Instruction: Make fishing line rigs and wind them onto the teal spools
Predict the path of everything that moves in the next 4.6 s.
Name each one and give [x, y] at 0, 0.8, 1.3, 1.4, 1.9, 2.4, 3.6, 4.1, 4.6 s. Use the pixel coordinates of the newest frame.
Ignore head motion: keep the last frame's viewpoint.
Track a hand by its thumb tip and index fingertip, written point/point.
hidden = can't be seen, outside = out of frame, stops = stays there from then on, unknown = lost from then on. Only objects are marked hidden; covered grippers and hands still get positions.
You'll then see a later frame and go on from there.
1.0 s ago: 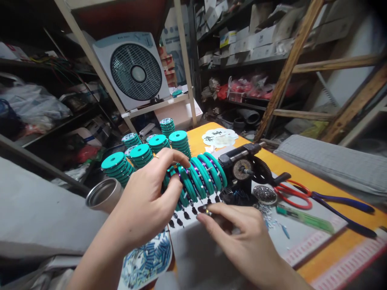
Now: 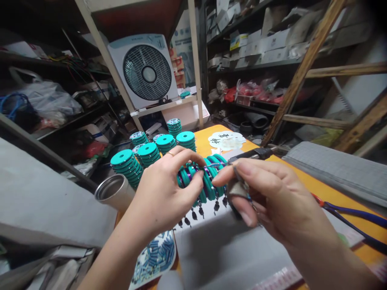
blue braided line end with connector: [216, 165] [217, 168] [223, 177] [224, 180] [221, 198] [214, 205] [209, 202] [214, 175] [217, 167]
left hand: [199, 173]/[205, 170] [194, 170]/[200, 171] [197, 173]/[202, 174] [196, 173]/[203, 174] [193, 176]/[200, 177] [196, 176]/[198, 177] [194, 173]/[197, 176] [199, 175]/[211, 171] [196, 170]/[204, 169]
right hand: [233, 162]/[215, 183] [239, 167]/[222, 189] [241, 181]/[221, 206] [238, 186]/[221, 211] [227, 211]/[211, 236] [220, 227]/[208, 242] [214, 214]/[220, 248] [230, 183]/[217, 213] [236, 163]/[222, 196]

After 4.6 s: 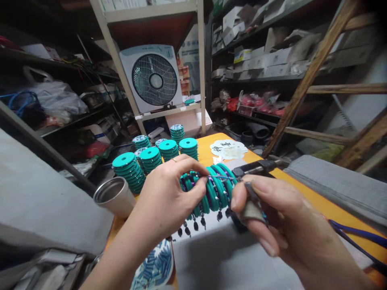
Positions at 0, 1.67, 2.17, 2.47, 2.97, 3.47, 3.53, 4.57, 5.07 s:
row of teal spools on a spindle: [203, 191] [208, 186] [208, 185] [208, 185] [208, 186] [209, 186] [209, 186] [199, 194] [186, 199]
blue braided line end with connector: [225, 178] hidden hidden hidden [213, 213] [213, 215] [213, 214] hidden hidden
left hand: [201, 179]/[209, 178] [201, 182]/[205, 183] [201, 184]/[203, 186] [200, 185]/[203, 186] [201, 185]/[203, 186] [202, 186]/[203, 186] [201, 186]/[202, 185] [195, 162]/[201, 169] [181, 217]/[181, 167]

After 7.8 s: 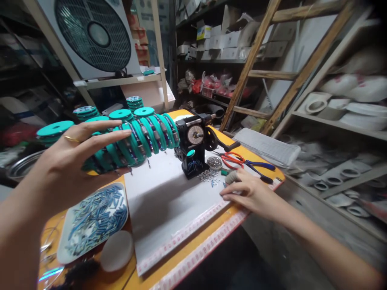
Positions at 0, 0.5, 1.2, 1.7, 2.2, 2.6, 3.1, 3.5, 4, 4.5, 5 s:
row of teal spools on a spindle: [133, 143] [132, 143] [128, 144] [128, 145] [127, 147] [128, 146] [128, 147] [127, 148] [132, 145] [134, 144] [135, 143]
left hand: [126, 165]/[134, 133] [121, 164]/[127, 129] [120, 164]/[127, 130] [120, 166]/[126, 131] [121, 169]/[123, 135] [122, 171]/[122, 136] [122, 171]/[122, 135] [123, 171]/[123, 136] [123, 166]/[127, 135] [124, 164]/[128, 133] [120, 172]/[123, 129]
right hand: [226, 196]/[223, 198] [201, 177]/[197, 177] [140, 154]/[119, 155] [138, 154]/[119, 156] [144, 162]/[127, 167] [145, 165]/[128, 172] [131, 158]/[136, 156] [130, 157]/[136, 151] [219, 186]/[217, 188] [204, 182]/[202, 182] [194, 183]/[191, 183]

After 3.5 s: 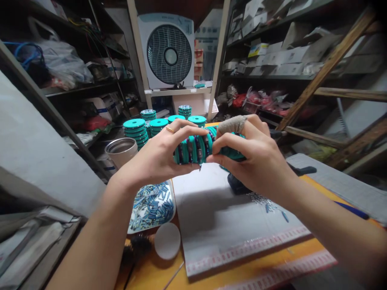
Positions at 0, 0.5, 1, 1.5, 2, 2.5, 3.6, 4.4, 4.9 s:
row of teal spools on a spindle: [207, 147] [212, 145] [213, 144] [211, 144] [212, 145] [221, 139] stops
left hand: [197, 166]/[208, 136] [198, 161]/[213, 135] [199, 160]/[214, 134] [190, 166]/[209, 129] [196, 178]/[211, 132] [234, 167]/[241, 114] [237, 153]/[233, 120] [234, 152]/[232, 125] [233, 153]/[231, 125]
right hand: [209, 155]/[214, 151] [284, 212]/[279, 213] [258, 200]/[254, 201] [247, 198]/[241, 198] [245, 201]/[241, 202] [303, 168]/[301, 167] [257, 134]/[256, 134] [255, 145]/[245, 145] [249, 160]/[248, 142]

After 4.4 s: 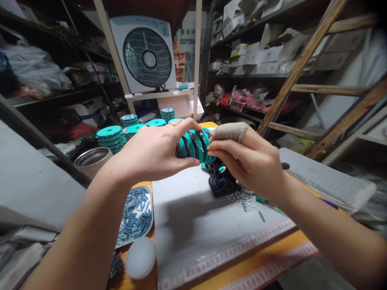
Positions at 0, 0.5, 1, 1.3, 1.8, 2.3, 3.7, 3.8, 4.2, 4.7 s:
left hand: [197, 160]/[197, 131] [197, 161]/[196, 131] [197, 161]/[195, 127] [196, 161]/[192, 128] [197, 162]/[188, 134] [196, 161]/[189, 135] [190, 159]/[189, 137] [190, 159]/[189, 136] [191, 159]/[191, 134] [196, 162]/[207, 124]
right hand: [215, 152]/[206, 153] [215, 167]/[205, 151] [245, 197]/[242, 197] [233, 202]/[230, 206] [233, 155]/[232, 154] [205, 146]/[205, 146] [205, 157]/[205, 154] [204, 155]/[207, 155] [211, 155]/[214, 151] [247, 205]/[244, 208]

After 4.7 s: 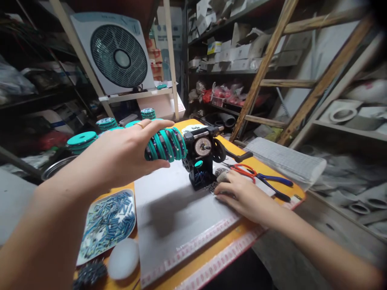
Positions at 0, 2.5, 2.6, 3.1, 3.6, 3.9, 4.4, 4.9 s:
row of teal spools on a spindle: [154, 147] hidden hidden hidden [148, 147] [152, 145] [152, 147] [153, 139]

